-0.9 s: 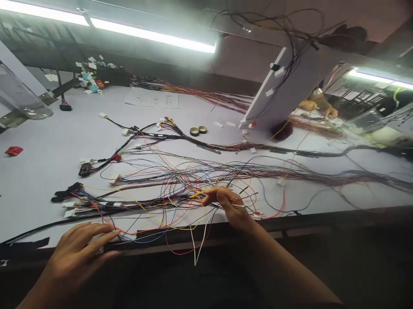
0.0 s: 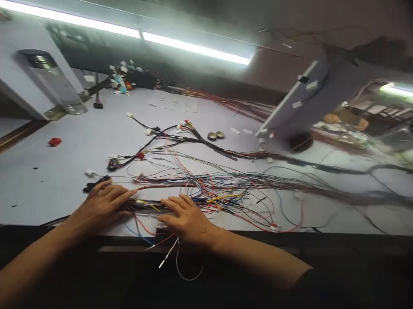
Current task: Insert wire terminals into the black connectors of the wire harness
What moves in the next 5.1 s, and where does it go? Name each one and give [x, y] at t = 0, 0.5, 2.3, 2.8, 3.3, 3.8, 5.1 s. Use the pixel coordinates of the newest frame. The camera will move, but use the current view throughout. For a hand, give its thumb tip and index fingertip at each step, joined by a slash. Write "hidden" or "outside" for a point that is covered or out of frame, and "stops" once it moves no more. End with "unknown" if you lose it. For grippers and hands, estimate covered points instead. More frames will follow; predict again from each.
bunch of thin white and red wires: [184, 251] [200, 232] [74, 150] [136, 191] [146, 200] [140, 196] [134, 191]
left hand: [131, 209]/[139, 193] [114, 208]/[131, 199] [104, 201]/[116, 195] [93, 188]/[101, 175] [129, 178]/[126, 168] [148, 177]/[144, 174] [135, 173]/[136, 176]
right hand: [164, 229]/[159, 219] [185, 213]/[176, 208] outside [104, 154]/[110, 170] [122, 173]/[119, 174] [127, 161]/[120, 164] [127, 165]/[130, 173]

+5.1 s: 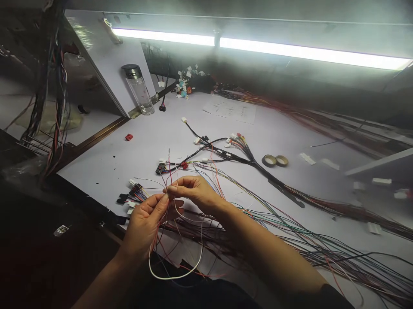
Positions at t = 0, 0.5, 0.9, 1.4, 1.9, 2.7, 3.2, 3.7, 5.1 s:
bunch of thin white and red wires: [169, 219] [170, 220] [170, 219] [161, 218] [156, 222] [155, 225] [154, 223] [153, 222] [158, 219]
left hand: [174, 197]/[175, 196] [171, 202]/[175, 200] [172, 206]/[174, 203] [156, 193]/[155, 193] [159, 193]/[155, 192] [158, 194]/[154, 192] [157, 195]/[154, 194] [153, 185]/[149, 185] [161, 190]/[165, 188]
right hand: [169, 189]/[170, 193] [167, 189]/[171, 194] [166, 189]/[171, 194] [161, 196]/[170, 205] [157, 207]/[166, 211] [154, 213]/[160, 215] [154, 216]/[161, 216] [155, 211]/[159, 218] [156, 205]/[163, 214]

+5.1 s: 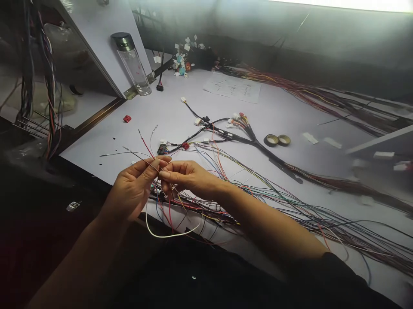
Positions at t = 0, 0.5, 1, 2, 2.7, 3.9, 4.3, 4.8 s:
bunch of thin white and red wires: [161, 189] [141, 205] [151, 215] [164, 228] [161, 214] hidden [176, 232] [167, 211]
left hand: [162, 163]/[166, 163] [124, 167]/[132, 168] unknown
right hand: [158, 175]/[165, 185] [154, 208]/[156, 213] [204, 180]/[197, 181] [229, 201]/[224, 196] [125, 167]/[139, 163] outside [191, 192]/[184, 175] [194, 206]/[190, 198]

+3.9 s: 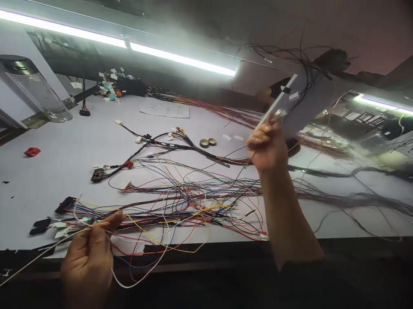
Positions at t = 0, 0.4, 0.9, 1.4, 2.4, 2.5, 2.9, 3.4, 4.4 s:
bunch of thin white and red wires: hidden [125, 241] [113, 230] [119, 219] [118, 214] [115, 211] [134, 194] [142, 195] [148, 198]
right hand: [274, 111]/[259, 108] [136, 198]/[128, 187] [144, 213]/[140, 210] [161, 201]/[167, 207] [133, 200]/[133, 205] [134, 193]/[133, 196] [128, 177]/[123, 184] [136, 176]/[138, 185] [132, 176]/[127, 186]

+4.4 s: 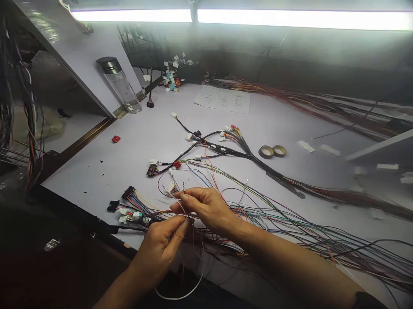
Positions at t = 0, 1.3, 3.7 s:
bunch of thin white and red wires: [190, 225] [197, 207] [156, 284]
left hand: [190, 224]/[186, 242] [158, 158]/[170, 161] [152, 157]/[155, 156]
right hand: [177, 195]/[172, 201] [190, 183]/[183, 191] outside/[153, 296]

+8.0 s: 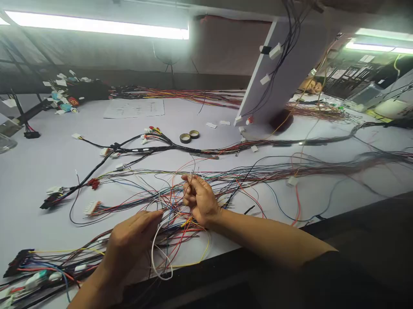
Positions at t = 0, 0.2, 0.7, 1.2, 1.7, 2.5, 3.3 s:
loose multicoloured wire harness with black connectors: [145, 236] [153, 235] [169, 222] [165, 225] [140, 245] stops
bunch of thin white and red wires: [174, 215] [181, 210] [197, 194] [196, 206] [157, 228] [157, 231] [155, 230]
left hand: [161, 221]/[165, 215] [160, 224]/[164, 218] [162, 229]/[166, 221] [160, 225]/[165, 218] [146, 214]/[145, 206] [148, 214]/[144, 212] [146, 212]/[145, 212]
right hand: [187, 176]/[184, 178] [195, 169]/[193, 171] [204, 148]/[202, 155] [188, 165]/[191, 174] [158, 211]/[165, 219] [157, 217]/[160, 223] [157, 221]/[160, 223]

